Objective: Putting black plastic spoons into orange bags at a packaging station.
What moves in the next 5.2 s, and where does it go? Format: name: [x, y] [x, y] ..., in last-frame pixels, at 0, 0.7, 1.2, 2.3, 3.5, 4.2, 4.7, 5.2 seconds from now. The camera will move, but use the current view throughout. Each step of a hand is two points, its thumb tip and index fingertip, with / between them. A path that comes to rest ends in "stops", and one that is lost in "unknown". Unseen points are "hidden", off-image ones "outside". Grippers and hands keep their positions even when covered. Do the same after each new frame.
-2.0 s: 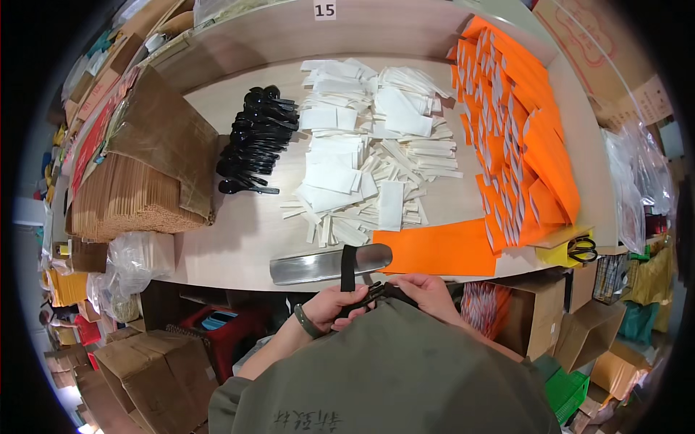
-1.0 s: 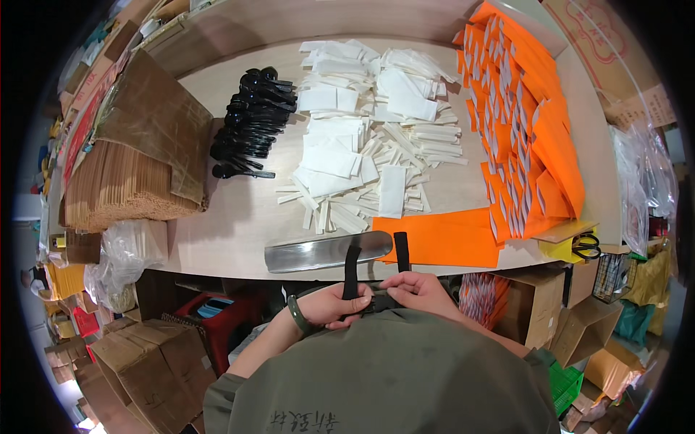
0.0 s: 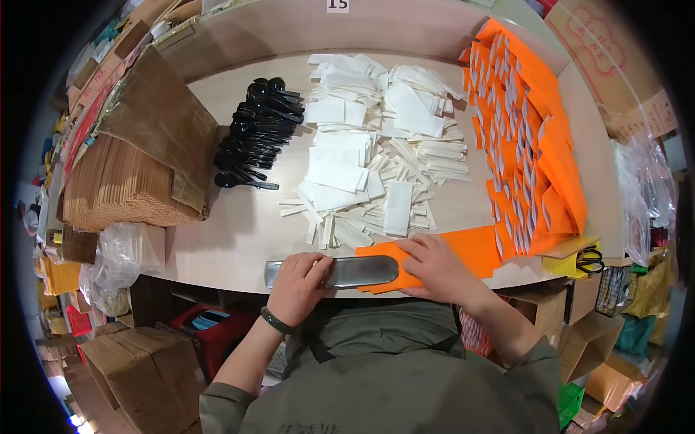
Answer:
metal scoop tray: [332, 272] [410, 271] [341, 259] [337, 271] [310, 272] stops
orange bag: [434, 257] [451, 254] [441, 255] [431, 260] stops
black plastic spoon: [243, 181] [243, 181] [243, 181] [243, 181] [263, 225] [312, 270] stops
folded white napkin: [397, 207] [397, 207] [397, 207] [397, 207] [325, 270] [332, 268] stops
left hand: [325, 288]/[330, 257] [386, 309]/[388, 284] [328, 295]/[314, 264] [330, 294]/[339, 258] [265, 239]/[264, 230] [308, 258]/[307, 256] [152, 162]/[150, 168] [244, 272]/[246, 271]
right hand: [408, 292]/[409, 268] [402, 281]/[403, 257] [376, 274]/[398, 281] [380, 230]/[385, 230] [357, 274]/[353, 271] [360, 291]/[346, 275] [370, 292]/[358, 277] [372, 289]/[357, 276]

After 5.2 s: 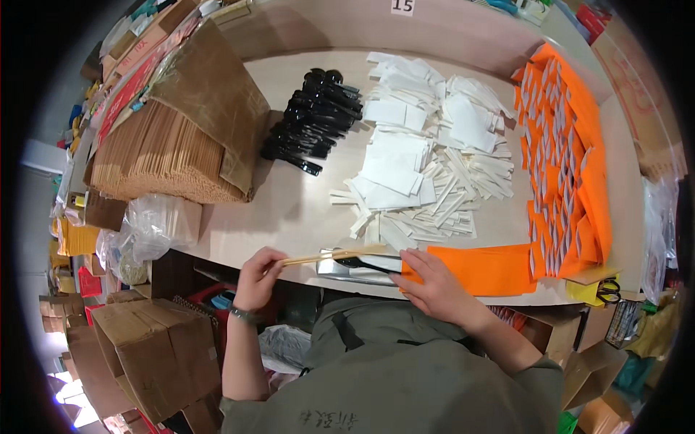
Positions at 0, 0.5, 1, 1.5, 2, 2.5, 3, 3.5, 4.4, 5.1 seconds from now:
metal scoop tray: [364, 268] [364, 268] [364, 268] [406, 262] [445, 255] [433, 203] [378, 267] [359, 263] stops
orange bag: [469, 269] [469, 269] [467, 274] [473, 286] [471, 272] hidden hidden hidden hidden hidden
orange bag: hidden hidden hidden hidden hidden [489, 273] [477, 268] [465, 265] stops
black plastic spoon: hidden hidden hidden hidden hidden hidden hidden hidden [319, 172] [335, 232]
pair of wooden chopsticks: [331, 255] [348, 263] [382, 246] hidden hidden hidden hidden hidden hidden hidden
left hand: [281, 262]/[283, 261] [297, 261]/[301, 257] [380, 248]/[368, 240] [369, 277]/[373, 255] [416, 316]/[425, 290] [420, 241]/[404, 232] [344, 303]/[337, 270] [323, 222]/[323, 194] [325, 175]/[325, 166] [328, 244]/[328, 231]
right hand: [408, 293]/[396, 279] [404, 292]/[390, 276] [406, 283]/[408, 261] [396, 297]/[394, 284] [478, 268]/[471, 240] [429, 275]/[445, 269] [417, 269]/[426, 273] [441, 211]/[438, 203] [413, 171]/[419, 168] [375, 269]/[379, 263]

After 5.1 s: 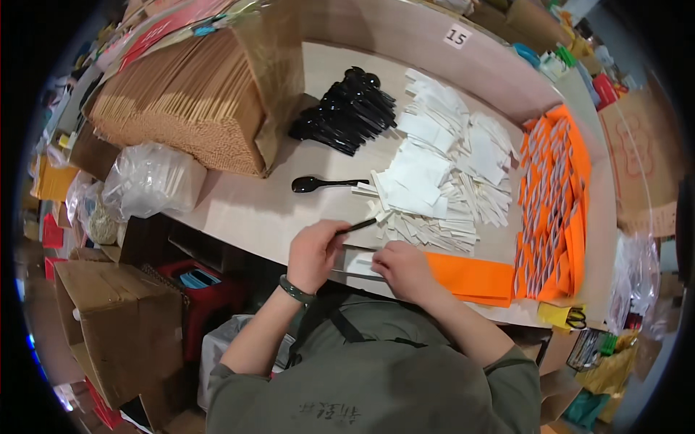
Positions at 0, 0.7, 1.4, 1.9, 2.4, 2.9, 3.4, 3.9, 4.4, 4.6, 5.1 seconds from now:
metal scoop tray: [361, 266] [361, 266] [361, 266] [361, 266] [370, 254] [375, 271] [365, 246] [395, 250] [412, 251] [452, 264] [432, 243]
orange bag: [462, 276] [462, 276] [462, 276] [462, 276] [445, 295] [396, 276] [565, 257] hidden hidden hidden hidden
orange bag: hidden hidden hidden hidden hidden [474, 286] [474, 286] [474, 286] [474, 286] [474, 286] [488, 293]
black plastic spoon: [353, 228] [355, 256] [355, 256] [355, 256] [358, 257] hidden hidden hidden hidden hidden hidden
left hand: [341, 238]/[345, 226] [238, 117]/[242, 111] [204, 97]/[203, 91] [302, 248]/[304, 244] [352, 242]/[342, 228] [358, 272]/[365, 240] [347, 282]/[328, 271] [373, 290]/[355, 277] [397, 289]/[387, 277] [425, 299]/[415, 276] [408, 273]/[392, 252]
right hand: [378, 271]/[382, 266] [386, 285]/[377, 269] [391, 288]/[382, 273] [399, 288]/[389, 273] [388, 292]/[398, 267] [381, 291]/[379, 276] [558, 268]/[586, 231] [553, 203]/[569, 162] [508, 247]/[514, 234] [447, 292]/[453, 270] [414, 279]/[422, 263]

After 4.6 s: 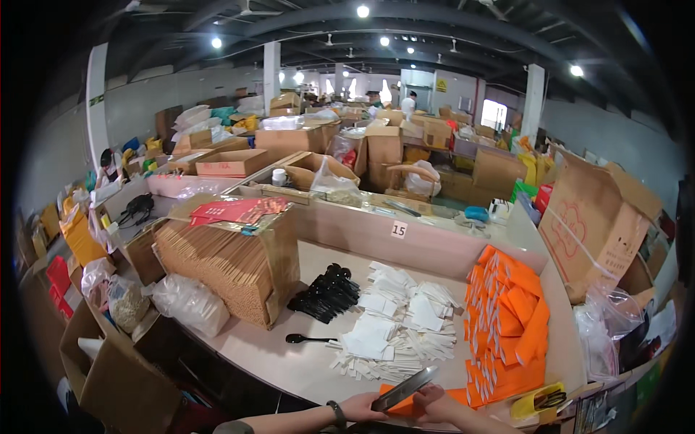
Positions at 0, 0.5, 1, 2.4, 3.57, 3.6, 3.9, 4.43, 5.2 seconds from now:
metal scoop tray: [404, 388] [387, 376] [360, 390] [349, 397] [335, 394] stops
pile of black plastic spoons: [325, 293] [325, 293] [325, 293] [325, 293] [325, 293] [325, 293] [331, 293] [318, 305] [314, 317]
left hand: [388, 419]/[381, 407] [373, 403]/[362, 391] [337, 409]/[333, 387] [336, 392]/[339, 379] [387, 312]/[388, 305] [388, 319]/[390, 313] [330, 312]/[336, 299] [343, 306]/[339, 295] [301, 357]/[305, 351]
right hand: [414, 419]/[417, 401] [379, 407]/[387, 397] [379, 400]/[386, 407] [547, 352]/[550, 350] [320, 366]/[317, 354] [321, 366]/[317, 354] [408, 383]/[403, 389] [428, 372]/[430, 373] [436, 342]/[439, 340]

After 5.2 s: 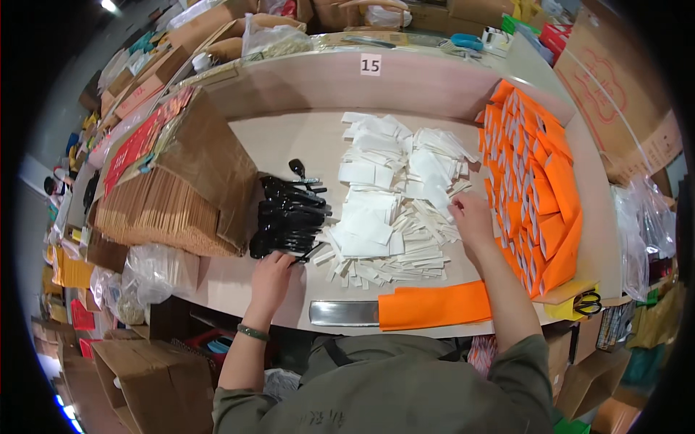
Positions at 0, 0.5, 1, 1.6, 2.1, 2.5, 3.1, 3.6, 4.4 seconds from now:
black plastic spoon: [302, 257] [304, 274] [296, 294] [331, 303] [343, 310] [343, 310] [343, 310] [343, 310] [356, 306]
pair of wooden chopsticks: hidden hidden hidden hidden hidden hidden hidden [331, 297] [357, 298]
folded white napkin: [442, 203] [349, 309] [353, 303] [353, 303] [353, 303] [353, 303] [353, 303] [353, 303] hidden
left hand: [290, 270]/[292, 261] [291, 294]/[292, 285] [288, 307]/[287, 302] [313, 314]/[313, 305] [275, 266]/[275, 260] [191, 212]/[189, 208] [176, 205]/[176, 203] [287, 308]/[288, 307] [349, 304]/[344, 295]
right hand: [451, 212]/[455, 208] [354, 299]/[357, 293] [350, 275]/[355, 276] [371, 309]/[369, 299] [379, 327]/[370, 318] [381, 325]/[372, 314] [387, 326]/[374, 318] [390, 320]/[370, 311] [382, 325]/[382, 306]

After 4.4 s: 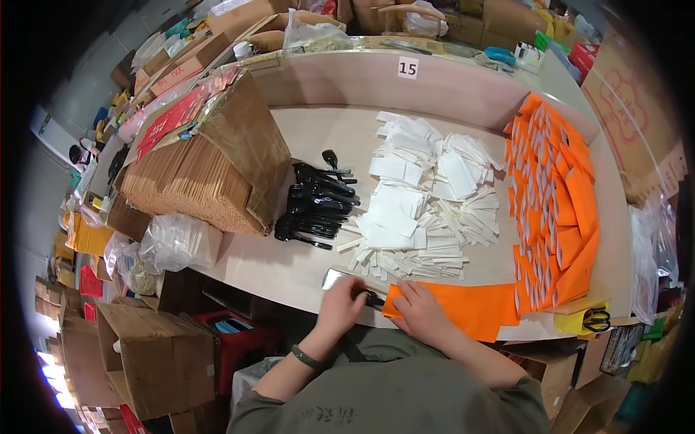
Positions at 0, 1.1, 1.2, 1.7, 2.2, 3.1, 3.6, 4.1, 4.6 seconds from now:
metal scoop tray: [358, 291] [462, 297] [449, 298] [384, 297] [372, 306] [365, 302] stops
orange bag: [451, 310] [425, 286] hidden hidden hidden hidden hidden hidden hidden
orange bag: hidden [491, 298] [491, 298] [476, 303] [453, 307] stops
black plastic spoon: hidden hidden hidden [300, 241] [300, 241] [309, 244] [303, 239] [302, 262] [295, 274]
left hand: [366, 295]/[362, 285] [411, 329]/[424, 310] [408, 326]/[417, 310] [363, 322]/[358, 291] [356, 306]/[357, 278] [311, 252]/[312, 243] [306, 245]/[303, 239] [301, 271]/[300, 264] [293, 284]/[294, 275]
right hand: [396, 320]/[399, 301] [428, 306]/[427, 293] [413, 304]/[414, 290] [417, 301]/[423, 302] [469, 228]/[470, 222] [441, 250]/[449, 241] [458, 255]/[465, 253] [455, 236]/[457, 233] [393, 270]/[396, 269]

